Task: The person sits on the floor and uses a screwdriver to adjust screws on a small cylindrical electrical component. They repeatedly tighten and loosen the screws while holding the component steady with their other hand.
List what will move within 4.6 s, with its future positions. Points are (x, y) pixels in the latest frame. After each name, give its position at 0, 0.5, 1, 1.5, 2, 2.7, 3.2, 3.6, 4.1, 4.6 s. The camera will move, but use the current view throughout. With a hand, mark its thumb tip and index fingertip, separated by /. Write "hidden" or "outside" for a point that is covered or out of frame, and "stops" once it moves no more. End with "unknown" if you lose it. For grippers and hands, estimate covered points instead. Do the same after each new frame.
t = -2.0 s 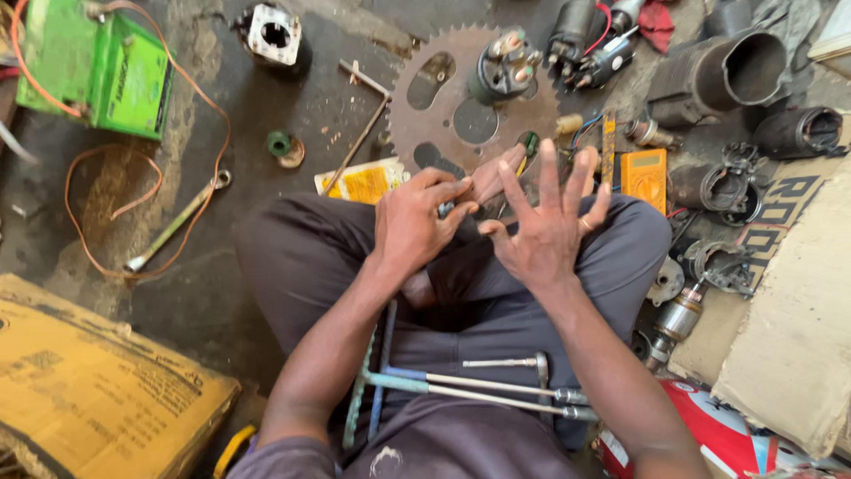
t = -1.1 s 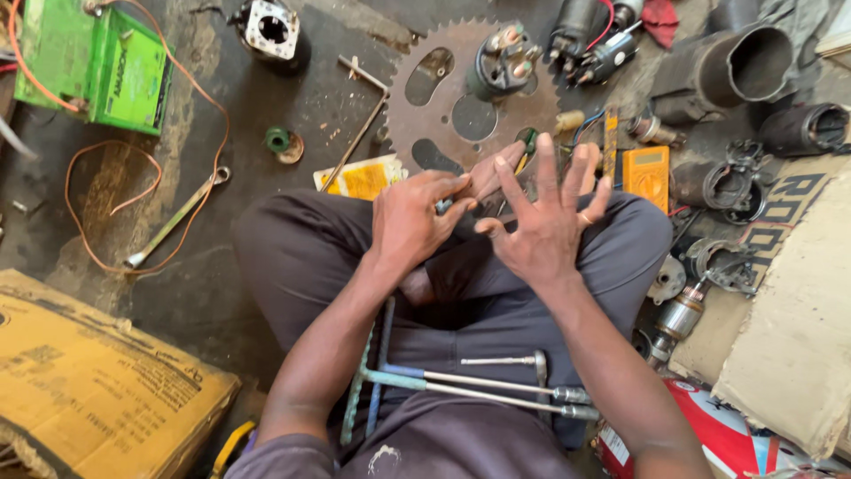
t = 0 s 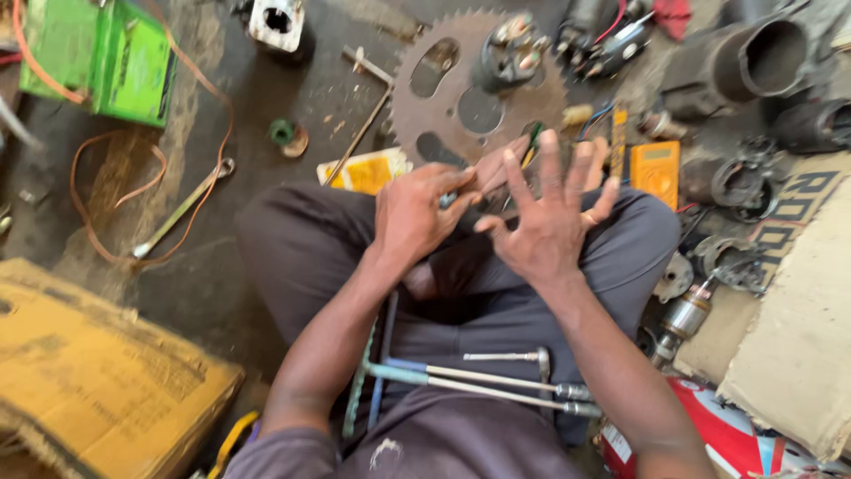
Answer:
right hand: (470, 225)/(501, 164) (459, 237)/(488, 174) (455, 235)/(481, 167) (460, 235)/(483, 173) (464, 235)/(485, 170) (464, 231)/(485, 174) (474, 221)/(481, 182) (489, 204)/(487, 192) (552, 210)/(530, 193) (523, 214)/(512, 200)

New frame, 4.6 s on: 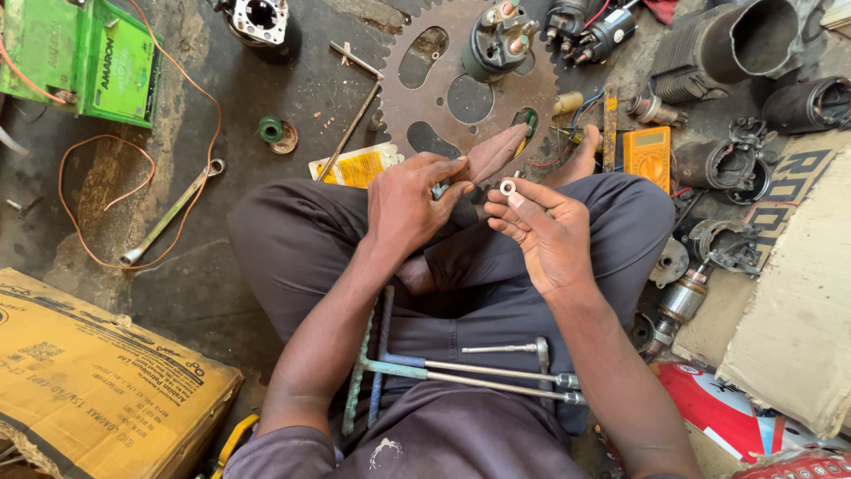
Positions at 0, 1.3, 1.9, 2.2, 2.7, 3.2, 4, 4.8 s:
small copper contact ring: (508, 188) (545, 84) stops
small copper contact ring: hidden hidden hidden hidden hidden (579, 164) (535, 188) hidden
right hand: (518, 198)/(507, 184) (564, 99)/(564, 88) (549, 121)/(553, 112) (552, 120)/(554, 113) (565, 92)/(563, 87) (586, 181)/(587, 146) (536, 198)/(533, 174) (465, 220)/(496, 158)

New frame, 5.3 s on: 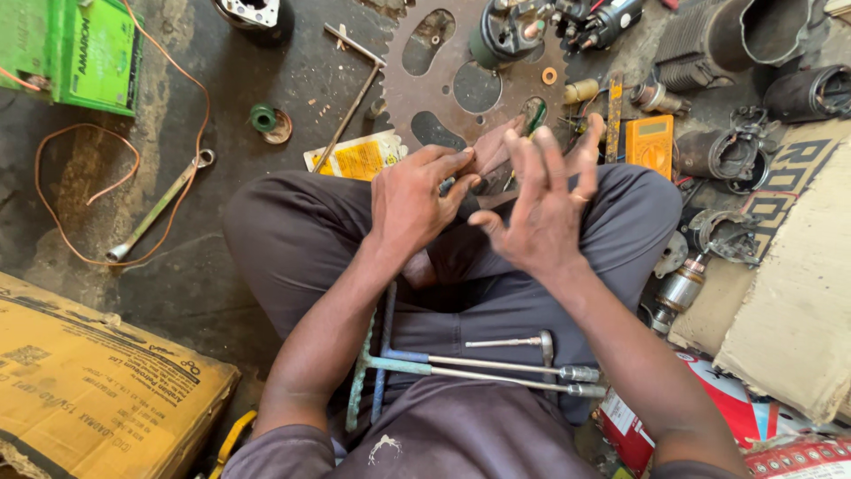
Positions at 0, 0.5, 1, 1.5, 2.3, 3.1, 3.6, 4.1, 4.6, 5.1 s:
right hand: (466, 226)/(514, 145) (454, 231)/(499, 156) (457, 234)/(504, 152) (471, 214)/(510, 144) (457, 225)/(503, 148) (468, 218)/(513, 144) (466, 224)/(508, 148) (475, 225)/(513, 143) (477, 228)/(512, 149) (479, 232)/(508, 151)

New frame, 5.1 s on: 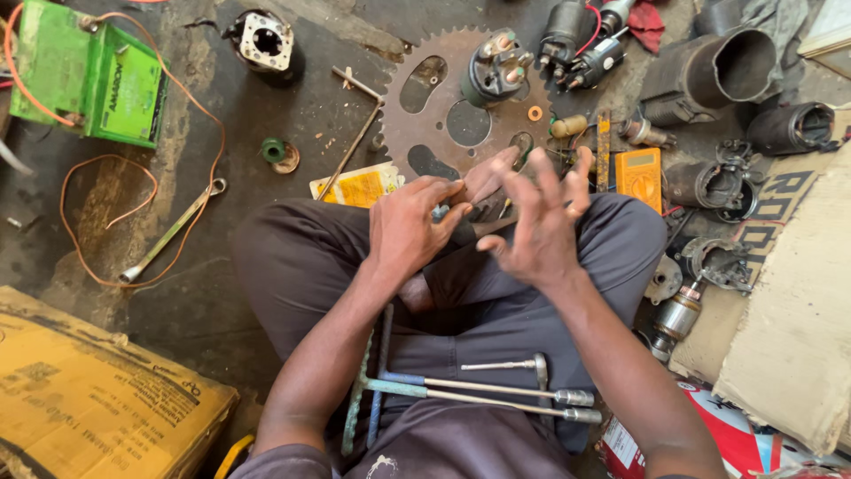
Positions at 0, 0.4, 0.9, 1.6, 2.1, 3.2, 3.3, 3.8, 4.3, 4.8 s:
small copper contact ring: hidden hidden hidden hidden hidden hidden hidden hidden (480, 198) (519, 200)
right hand: (471, 256)/(498, 180) (465, 259)/(491, 189) (466, 246)/(489, 185) (477, 237)/(510, 182) (460, 257)/(494, 186) (461, 242)/(494, 181) (463, 252)/(491, 186) (460, 244)/(492, 176) (493, 205)/(506, 185) (540, 202)/(553, 188)

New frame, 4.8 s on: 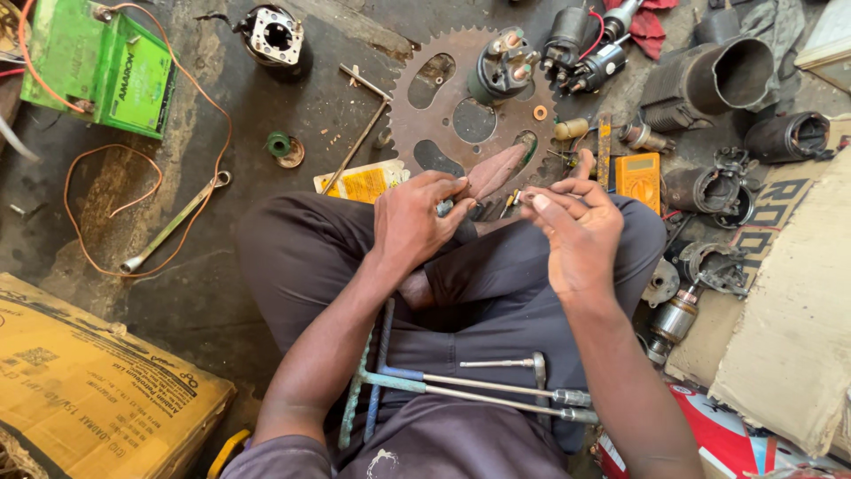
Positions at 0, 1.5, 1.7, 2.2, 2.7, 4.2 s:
reddish-brown sandpaper strip: (493, 170) (496, 172) (496, 173) (493, 174) (491, 171) (516, 229)
small copper contact ring: (540, 113) (544, 109) (544, 112) hidden hidden (527, 141)
small copper contact ring: (523, 198) hidden hidden hidden hidden (527, 145)
screwdriver with a green handle: (528, 150) (577, 123) (585, 119) (570, 140) stops
left hand: (471, 202)/(464, 184) (475, 204)/(464, 175) (473, 204)/(464, 174) (471, 204)/(461, 175) (467, 203)/(459, 180) (455, 258)/(464, 219)
right hand: (543, 200)/(556, 188) (551, 117)/(557, 104) (550, 121)/(558, 98) (551, 111)/(556, 100) (559, 113)/(559, 102) (554, 225)/(548, 212)

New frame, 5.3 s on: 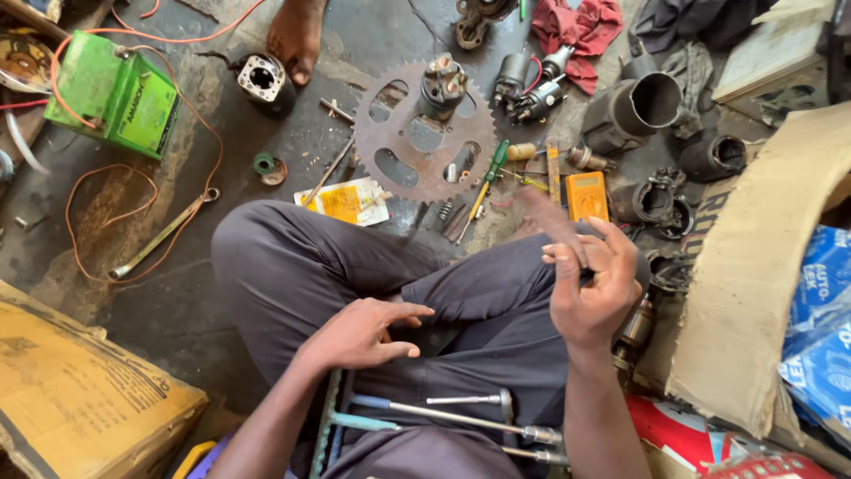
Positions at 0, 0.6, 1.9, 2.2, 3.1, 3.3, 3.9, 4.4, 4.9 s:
reddish-brown sandpaper strip: (548, 217) (572, 167) (530, 177) stops
cylindrical starter solenoid with copper terminals: (441, 88) (441, 88) (441, 118) stops
screwdriver with a tan handle: (521, 152) (521, 152) (528, 146) (529, 146) (564, 106) (573, 96) (626, 102) (581, 141) (614, 118)
left hand: (411, 359)/(428, 311) (424, 288)/(424, 261) (469, 149)/(446, 87) (474, 147)/(446, 82) (476, 150)/(450, 82) (477, 151)/(451, 81) (474, 149)/(449, 78) stops
right hand: (563, 244)/(585, 229) (582, 158)/(585, 150) (537, 154)/(540, 119) (544, 158)/(542, 130) (534, 141)/(536, 127) (566, 109)/(580, 85) (583, 98)/(606, 86) (538, 130)/(552, 112) (576, 113)/(587, 98)

